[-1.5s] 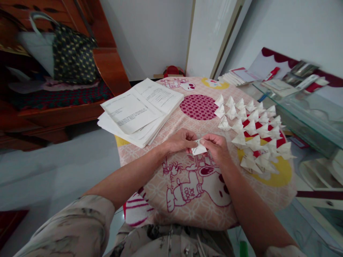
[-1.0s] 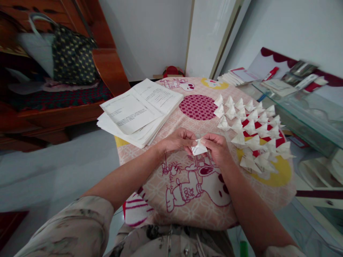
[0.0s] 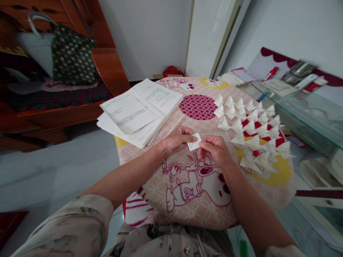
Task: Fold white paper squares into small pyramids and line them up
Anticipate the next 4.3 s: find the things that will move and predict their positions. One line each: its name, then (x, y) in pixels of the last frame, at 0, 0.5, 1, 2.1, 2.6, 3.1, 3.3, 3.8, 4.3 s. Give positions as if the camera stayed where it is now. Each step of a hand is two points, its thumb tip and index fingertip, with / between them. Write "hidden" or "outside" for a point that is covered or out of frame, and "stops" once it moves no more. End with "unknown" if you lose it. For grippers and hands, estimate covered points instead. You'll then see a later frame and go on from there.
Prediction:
small folded white paper: (195, 142) (195, 142) (196, 143) (194, 133) (200, 139) (195, 146) (195, 147) (195, 145) (195, 143)
left hand: (199, 140)/(195, 142) (200, 140)/(194, 142) (201, 139)/(190, 143) (193, 134)/(192, 136) (200, 146)/(197, 144) (192, 151)/(194, 149) (192, 151)/(194, 151) (191, 148)/(192, 149) (190, 140)/(188, 143)
right hand: (199, 143)/(199, 149) (200, 142)/(202, 150) (200, 142)/(199, 147) (202, 138)/(202, 136) (201, 140)/(201, 137) (200, 148)/(198, 148) (198, 151)/(198, 154) (199, 149)/(200, 157) (199, 145)/(201, 151)

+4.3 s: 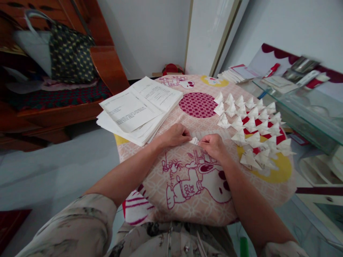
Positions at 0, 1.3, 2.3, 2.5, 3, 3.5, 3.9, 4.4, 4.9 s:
small folded white paper: (195, 141) (196, 141) (198, 143) (196, 141) (197, 139) (201, 140) stops
left hand: (190, 138)/(188, 141) (192, 139)/(195, 140) (192, 141)/(197, 144) (192, 141)/(196, 138) (195, 143)/(198, 137) (202, 134)/(198, 142) (200, 138)/(196, 144) (197, 141)/(196, 143) (199, 146)/(197, 147)

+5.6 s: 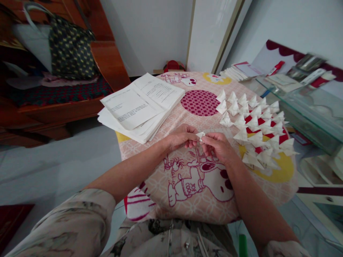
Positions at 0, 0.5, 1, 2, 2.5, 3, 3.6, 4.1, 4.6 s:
left hand: (200, 141)/(197, 142) (206, 137)/(199, 141) (208, 138)/(199, 143) (205, 130)/(198, 141) (204, 130)/(194, 140) (204, 128)/(189, 138) (199, 126)/(197, 132) (200, 131)/(198, 132) (200, 137)/(198, 132)
right hand: (202, 139)/(204, 146) (202, 138)/(205, 145) (203, 140)/(206, 147) (203, 139)/(205, 146) (204, 138)/(206, 145) (204, 137)/(206, 144) (200, 138)/(201, 141) (203, 135)/(202, 140) (203, 137)/(203, 135)

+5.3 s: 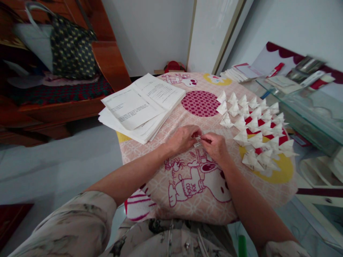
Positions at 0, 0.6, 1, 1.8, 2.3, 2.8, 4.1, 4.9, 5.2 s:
small folded white paper: (198, 140) (197, 139) hidden hidden hidden (198, 141) (191, 139) stops
left hand: (195, 139)/(199, 137) (195, 140)/(197, 139) (196, 139)/(197, 139) (197, 138)/(198, 137) (197, 138)/(197, 136) (192, 137)/(194, 137) (188, 137)/(188, 136) (190, 141)/(190, 137) (191, 142)/(191, 137)
right hand: (201, 140)/(199, 142) (201, 139)/(198, 139) (201, 138)/(199, 140) (201, 138)/(199, 141) (202, 138)/(201, 141) (204, 138)/(204, 140) (193, 140)/(192, 142) stops

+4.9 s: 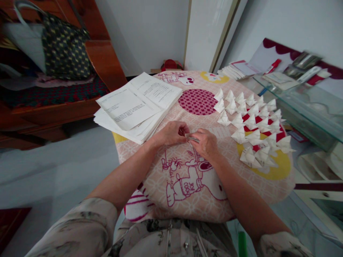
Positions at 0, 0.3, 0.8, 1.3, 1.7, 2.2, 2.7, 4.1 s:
left hand: (187, 140)/(188, 136) (188, 141)/(189, 136) (188, 135)/(188, 133) (185, 134)/(190, 131) (188, 134)/(191, 130) (192, 138)/(194, 138) (189, 135)/(192, 135) (190, 133)/(193, 135)
right hand: (190, 140)/(189, 139) (190, 140)/(190, 140) (190, 138)/(191, 141) (190, 138)/(191, 142) (193, 139)/(192, 138) (196, 137)/(196, 140) (203, 135)/(201, 139) (198, 135)/(200, 133)

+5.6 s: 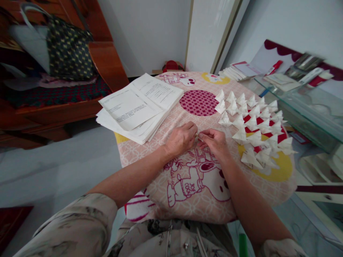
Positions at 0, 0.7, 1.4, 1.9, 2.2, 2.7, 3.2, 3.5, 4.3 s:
small folded white paper: (197, 137) (199, 136) (199, 138) (197, 139) (198, 139) (198, 138) (195, 138) (197, 138) (254, 146)
left hand: (193, 134)/(195, 136) (194, 135)/(195, 137) (191, 138)/(194, 138) (190, 137)/(192, 136) (190, 138)/(192, 137) (190, 138)/(192, 138) (192, 126)/(191, 129) (195, 139)/(197, 133) (191, 125)/(188, 124)
right hand: (198, 135)/(200, 135) (199, 138)/(202, 135) (204, 139)/(201, 138) (202, 137)/(200, 138) (203, 136)/(205, 144) (203, 136)/(209, 145) (210, 133)/(207, 134) (206, 139)/(201, 134) (260, 149)/(253, 143)

